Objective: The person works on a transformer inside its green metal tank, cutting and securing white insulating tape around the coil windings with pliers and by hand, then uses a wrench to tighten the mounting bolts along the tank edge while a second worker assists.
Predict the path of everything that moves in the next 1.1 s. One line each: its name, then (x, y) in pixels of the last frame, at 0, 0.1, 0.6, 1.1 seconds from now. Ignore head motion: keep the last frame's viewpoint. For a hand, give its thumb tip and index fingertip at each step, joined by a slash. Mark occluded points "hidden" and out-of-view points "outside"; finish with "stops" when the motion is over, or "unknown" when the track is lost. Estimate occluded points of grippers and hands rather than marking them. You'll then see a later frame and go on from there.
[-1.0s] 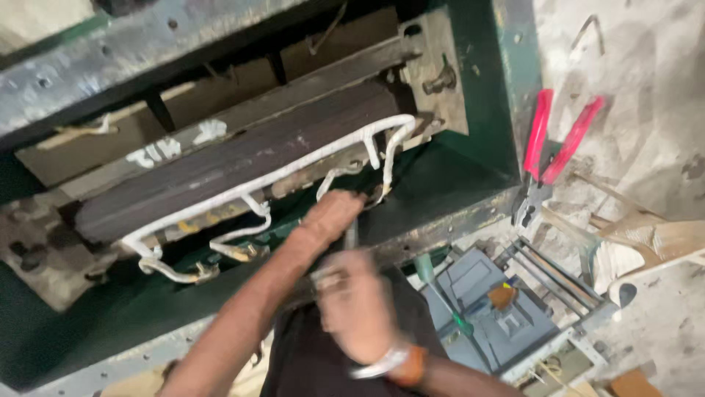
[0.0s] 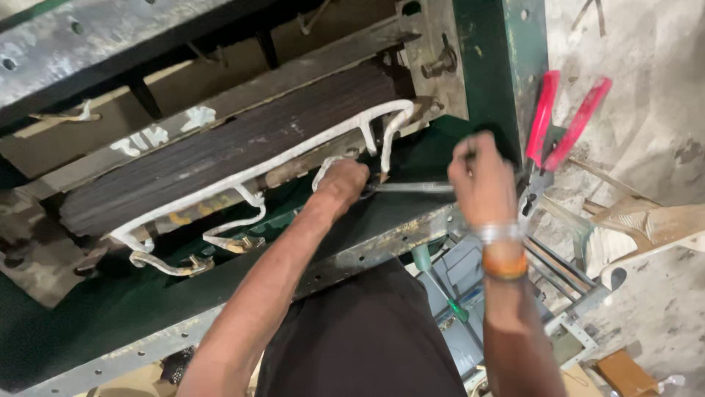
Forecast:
silver metal wrench: (419, 187) (413, 198) (365, 210) (413, 168)
left hand: (349, 186)/(355, 185) (348, 188)/(355, 188) (346, 200)/(356, 190) (348, 196)/(357, 179)
right hand: (460, 156)/(464, 151) (453, 177)/(454, 171) (368, 246)/(367, 232) (453, 142)/(447, 136)

